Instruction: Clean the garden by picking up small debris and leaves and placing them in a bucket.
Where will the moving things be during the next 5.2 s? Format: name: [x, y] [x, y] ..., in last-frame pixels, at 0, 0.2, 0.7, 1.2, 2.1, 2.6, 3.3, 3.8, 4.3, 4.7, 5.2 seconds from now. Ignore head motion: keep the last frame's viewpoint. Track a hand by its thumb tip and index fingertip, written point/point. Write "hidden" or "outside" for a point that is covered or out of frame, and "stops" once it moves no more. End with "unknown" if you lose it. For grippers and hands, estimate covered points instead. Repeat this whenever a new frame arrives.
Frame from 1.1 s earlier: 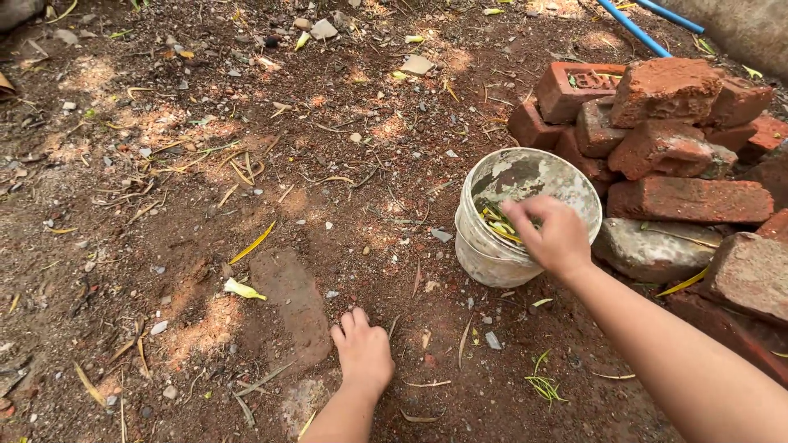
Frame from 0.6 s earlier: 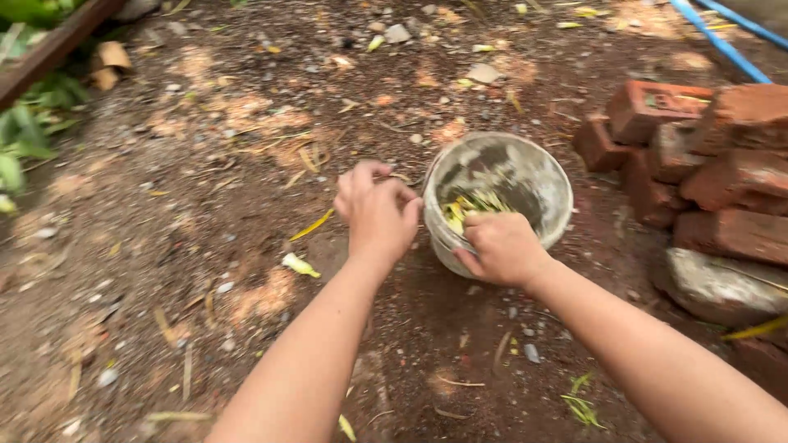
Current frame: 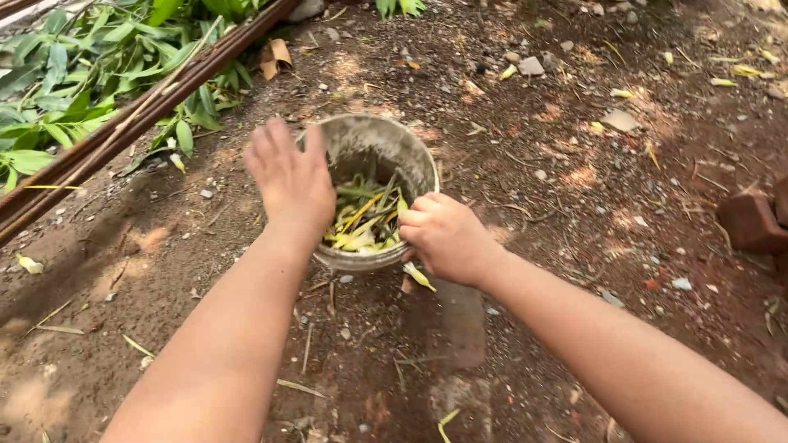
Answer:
dirty white plastic bucket: [366, 191] [338, 193] [351, 201] [362, 190] stops
white and yellow fallen flower: [419, 276] [419, 276] [419, 276] [419, 276] [443, 281] [420, 172] [387, 220] stops
thin dry brown leaf: [331, 295] [331, 295] [331, 295] [331, 295] [331, 295] [331, 295] [331, 295] [331, 295] [289, 297] [293, 293] [326, 232]
left hand: [315, 174]/[315, 150] [286, 198]/[271, 204] [321, 221]/[319, 226] [424, 278]/[420, 235] [346, 357]/[328, 330] [344, 354]/[325, 327] [329, 348]/[310, 316] [326, 344]/[306, 320] [326, 333]/[290, 316] [332, 334]/[298, 312] [324, 293]/[279, 258]
right hand: [411, 255]/[416, 244] [397, 229]/[388, 207] [453, 222]/[448, 190] [454, 243]/[442, 223] [440, 291]/[447, 276] [430, 173]/[426, 166] [367, 248]/[334, 234] [360, 311]/[337, 294] [344, 313]/[327, 297] [348, 315]/[324, 299] [335, 279]/[312, 256]

